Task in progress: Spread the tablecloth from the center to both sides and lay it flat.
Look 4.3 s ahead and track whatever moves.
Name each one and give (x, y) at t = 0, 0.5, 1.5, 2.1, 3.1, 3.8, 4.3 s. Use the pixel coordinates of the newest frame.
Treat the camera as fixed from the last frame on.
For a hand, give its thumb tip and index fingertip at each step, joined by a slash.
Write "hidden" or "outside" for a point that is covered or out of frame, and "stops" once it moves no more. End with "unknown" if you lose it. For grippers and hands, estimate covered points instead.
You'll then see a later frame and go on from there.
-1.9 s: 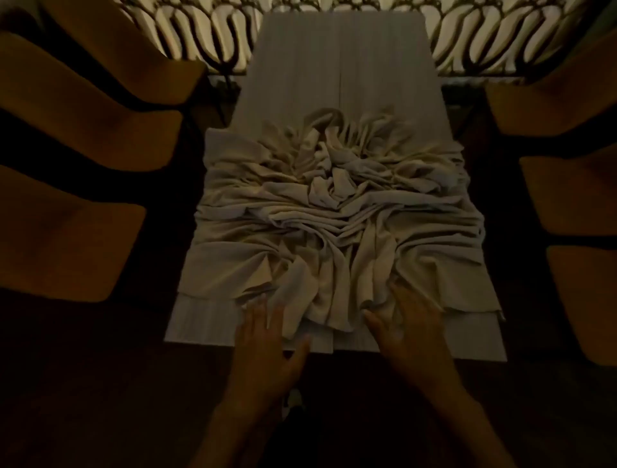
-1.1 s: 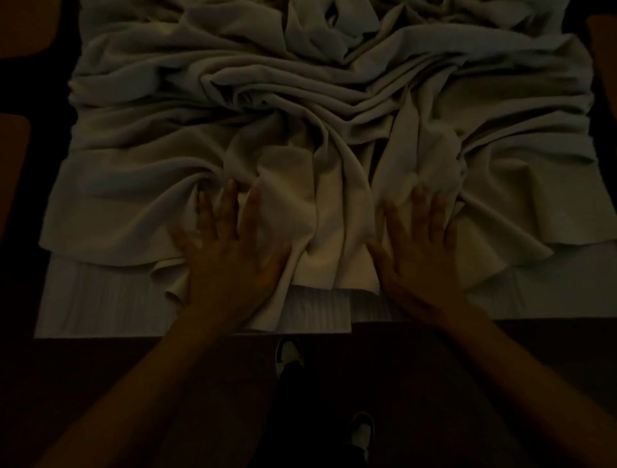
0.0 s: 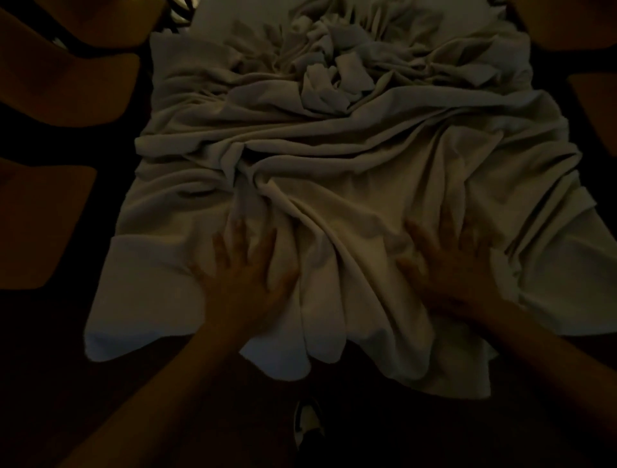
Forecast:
beige tablecloth: (337, 164) (345, 160) (338, 166) (340, 170) (351, 143) (369, 155) (344, 166)
left hand: (292, 272)/(269, 226) (252, 352)/(231, 299) (258, 332)/(243, 286) (256, 310)/(235, 263) (463, 289)/(447, 238) (494, 309)/(467, 262) (402, 312)/(382, 269)
right hand: (399, 256)/(410, 217) (438, 350)/(451, 314) (433, 270)/(451, 246) (369, 277)/(395, 232) (579, 287)/(593, 246) (550, 310)/(549, 261) (541, 317)/(526, 270)

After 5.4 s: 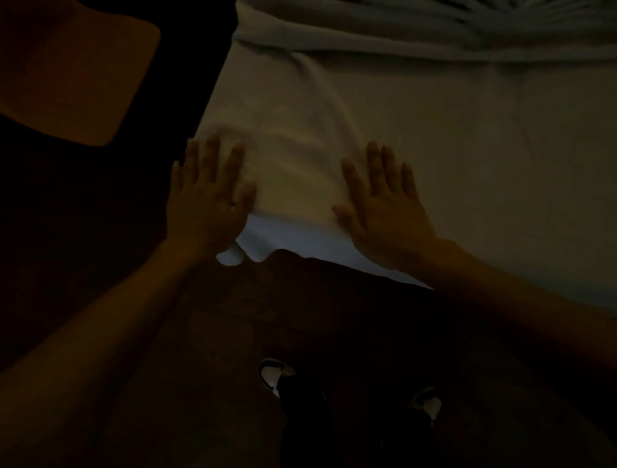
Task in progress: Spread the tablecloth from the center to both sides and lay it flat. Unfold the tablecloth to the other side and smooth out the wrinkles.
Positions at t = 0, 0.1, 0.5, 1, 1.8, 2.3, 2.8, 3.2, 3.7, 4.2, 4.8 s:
beige tablecloth: (434, 97) (439, 100) (430, 121) (418, 126) (461, 62) stops
left hand: (251, 186)/(236, 143) (246, 182)/(219, 139) (287, 169)/(272, 122) (291, 192)/(277, 145) outside outside outside outside outside outside outside
right hand: (338, 204)/(350, 157) (352, 173)/(370, 127) (364, 157)/(382, 117) (494, 202)/(532, 172) (119, 175)/(206, 64) outside outside outside outside outside outside

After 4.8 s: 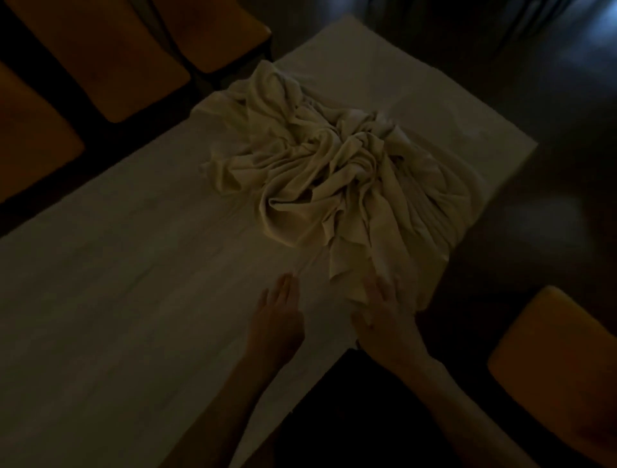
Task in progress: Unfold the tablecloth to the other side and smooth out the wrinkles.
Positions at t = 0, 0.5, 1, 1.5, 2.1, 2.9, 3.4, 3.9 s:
beige tablecloth: (357, 154) (344, 174) (340, 190) (336, 198) (324, 208) (215, 301) stops
left hand: (298, 309)/(292, 272) (303, 267)/(297, 242) (280, 277)/(263, 264) (274, 324)/(267, 290) (291, 288)/(280, 261) outside outside outside
right hand: (352, 309)/(363, 278) (312, 303)/(334, 277) (316, 338)/(316, 316) (302, 349)/(308, 319) (310, 309)/(317, 273) outside/(165, 441) outside outside

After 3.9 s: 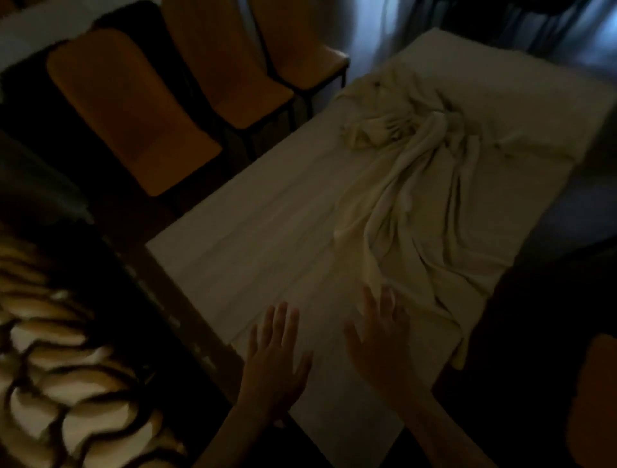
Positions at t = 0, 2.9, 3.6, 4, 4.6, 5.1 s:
beige tablecloth: (453, 169) (372, 147) (343, 159) (291, 183) (262, 183) (296, 195)
left hand: (311, 349)/(292, 307) (320, 166)/(330, 151) (231, 206)/(231, 187) (219, 215)/(225, 192) (169, 237)/(179, 215) (180, 245)/(191, 227)
right hand: (345, 316)/(365, 284) (317, 177)/(336, 164) (292, 215)/(306, 202) (225, 221)/(240, 202) (180, 256)/(189, 235) (230, 277)/(255, 265)

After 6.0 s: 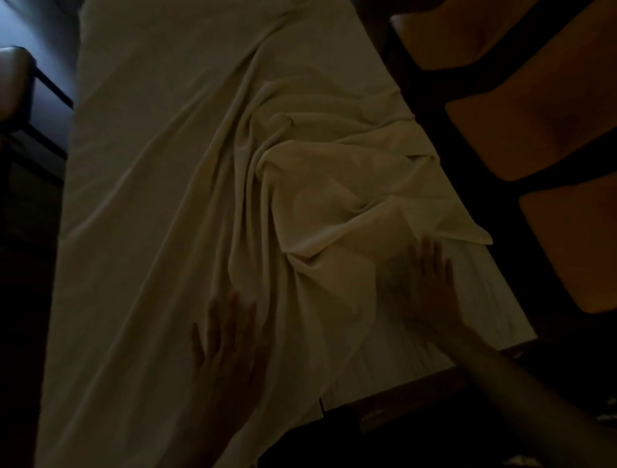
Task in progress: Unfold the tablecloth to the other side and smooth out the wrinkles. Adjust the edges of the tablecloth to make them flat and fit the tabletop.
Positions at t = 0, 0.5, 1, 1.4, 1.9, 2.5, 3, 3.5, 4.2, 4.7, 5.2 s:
beige tablecloth: (246, 193) (276, 184) (281, 185) (278, 167) (266, 141) (252, 145) (276, 195) (276, 195) (259, 148) (252, 144) (255, 156)
left hand: (262, 352)/(249, 305) (308, 308)/(293, 268) (336, 366)/(319, 320) (298, 339)/(276, 309) (267, 375)/(246, 327) (175, 447)/(146, 409) outside outside (230, 463)/(190, 408) (203, 427)/(154, 382) (199, 434)/(173, 402)
right hand: (392, 281)/(413, 247) (470, 350)/(482, 351) (439, 335)/(449, 297) (401, 303)/(409, 266) (384, 309)/(394, 279) (411, 333)/(420, 308) (431, 397)/(452, 335) (479, 446)/(491, 379) (368, 407)/(380, 345) (353, 368)/(366, 318) (360, 372)/(377, 331)

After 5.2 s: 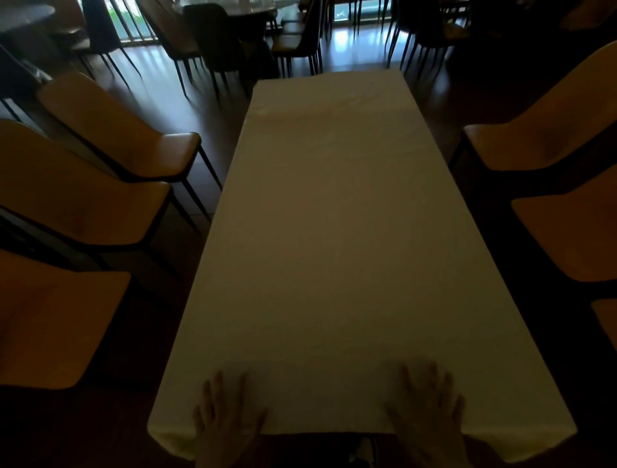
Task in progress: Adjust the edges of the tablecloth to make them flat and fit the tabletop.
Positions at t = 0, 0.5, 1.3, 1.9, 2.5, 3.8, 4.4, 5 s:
beige tablecloth: (339, 222) (336, 220) (345, 241) (345, 241) (331, 221) (360, 268) (377, 276) (326, 270)
left hand: (266, 398)/(249, 377) (269, 409)/(251, 374) outside/(232, 423) (266, 421)/(238, 377) (257, 396)/(234, 363) outside/(306, 430) (382, 375)/(373, 341) (233, 367)/(221, 338)
right hand: (389, 390)/(409, 370) (388, 399)/(405, 376) outside/(458, 413) (401, 443)/(420, 398) (370, 398)/(383, 371) outside/(510, 444) (496, 382)/(511, 357) (374, 379)/(392, 356)

